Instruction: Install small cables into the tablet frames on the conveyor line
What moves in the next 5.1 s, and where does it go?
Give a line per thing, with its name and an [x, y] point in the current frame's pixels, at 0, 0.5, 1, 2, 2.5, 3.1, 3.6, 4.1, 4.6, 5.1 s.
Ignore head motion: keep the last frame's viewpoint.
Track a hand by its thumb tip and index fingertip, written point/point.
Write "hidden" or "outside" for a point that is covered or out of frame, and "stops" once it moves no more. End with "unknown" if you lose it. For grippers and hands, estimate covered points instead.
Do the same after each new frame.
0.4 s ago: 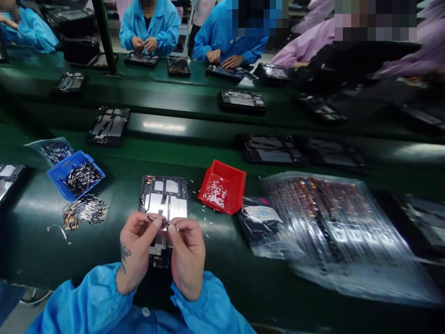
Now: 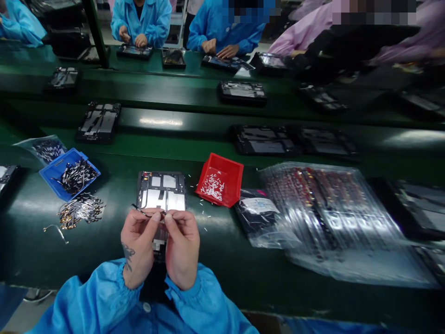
small thin black cable: [149, 212] [152, 213] [159, 214] [249, 197] [233, 194] [236, 194] [233, 175] [222, 181] [221, 179] [217, 179]
left hand: [156, 215]/[149, 219] [157, 217]/[154, 217] [161, 215]/[151, 214] [270, 224]/[251, 202] [249, 214]/[235, 195] [249, 216]/[237, 197] [232, 185]/[229, 185] [217, 181]/[224, 183] [214, 183]/[220, 185] [215, 182]/[217, 186]
right hand: [168, 215]/[173, 220] [166, 214]/[171, 218] [164, 214]/[169, 219] [258, 172]/[257, 189] [242, 171]/[242, 185] [244, 172]/[245, 187] [236, 172]/[232, 176] [227, 183]/[224, 186] [233, 174]/[227, 184] [227, 172]/[222, 181]

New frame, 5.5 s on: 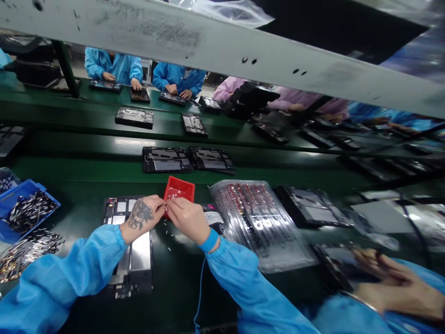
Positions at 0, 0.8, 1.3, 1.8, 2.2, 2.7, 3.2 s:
small thin black cable: [166, 205] [101, 223] [84, 262] [98, 229] [98, 228] [102, 221] [109, 219]
left hand: [165, 207]/[169, 209] [114, 216]/[119, 208] [96, 261]/[96, 272] [99, 237]/[102, 230] [103, 239]/[102, 231] [100, 239]/[107, 239] [101, 240]/[114, 233]
right hand: [170, 203]/[168, 205] [113, 223]/[117, 233] [101, 253]/[111, 263] [110, 234]/[115, 240] [109, 233]/[114, 238] [113, 219]/[112, 222] [113, 221]/[114, 222]

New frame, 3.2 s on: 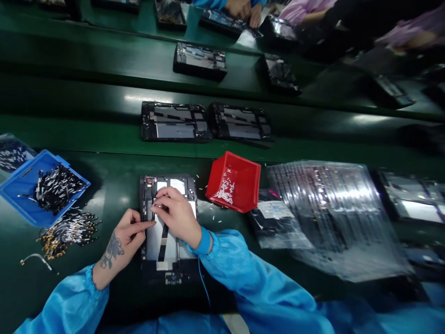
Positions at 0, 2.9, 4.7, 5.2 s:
black tablet frame with silver panels: [176, 122] [181, 252] [162, 234] [162, 234]
small thin black cable: [154, 214] [150, 229] hidden hidden
left hand: [141, 229]/[156, 223] [51, 190]/[60, 172] unknown
right hand: [152, 207]/[153, 209] [199, 204]/[187, 196] [304, 286]/[293, 271] [211, 303]/[217, 284]

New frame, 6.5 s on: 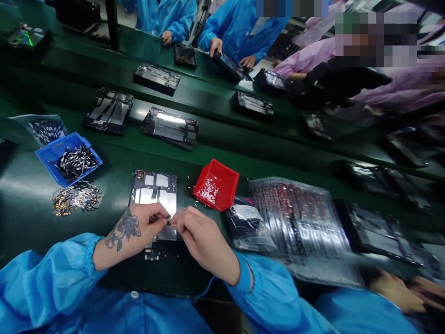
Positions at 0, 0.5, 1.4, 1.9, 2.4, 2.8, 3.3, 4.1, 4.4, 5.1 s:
small thin black cable: [170, 220] [170, 220] [211, 205] [242, 185] [228, 188] [226, 186] [220, 187] [156, 197] [137, 211] [136, 203]
left hand: [165, 219]/[169, 223] [163, 219]/[168, 224] [213, 220]/[202, 205] [242, 192]/[237, 192] [222, 192]/[226, 191] [223, 191]/[223, 192] [217, 190]/[223, 190] [153, 197]/[151, 201] [130, 216]/[128, 215] [132, 207]/[129, 197]
right hand: [184, 225]/[180, 236] [180, 221]/[184, 234] [231, 191]/[221, 192] [251, 181]/[246, 175] [236, 187]/[228, 193] [234, 179]/[228, 184] [226, 187]/[217, 188] [157, 195]/[156, 201] [139, 212]/[147, 220] [139, 206]/[144, 212]

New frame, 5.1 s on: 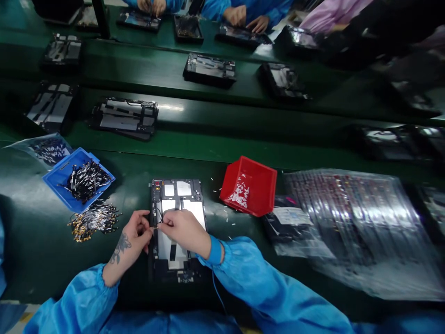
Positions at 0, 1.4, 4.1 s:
black tablet frame with silver panels: [178, 230] [178, 230] [164, 128]
left hand: [153, 227]/[148, 214] [152, 229]/[165, 222] [159, 154]/[162, 143]
right hand: [161, 223]/[167, 231] [164, 210]/[165, 212] unknown

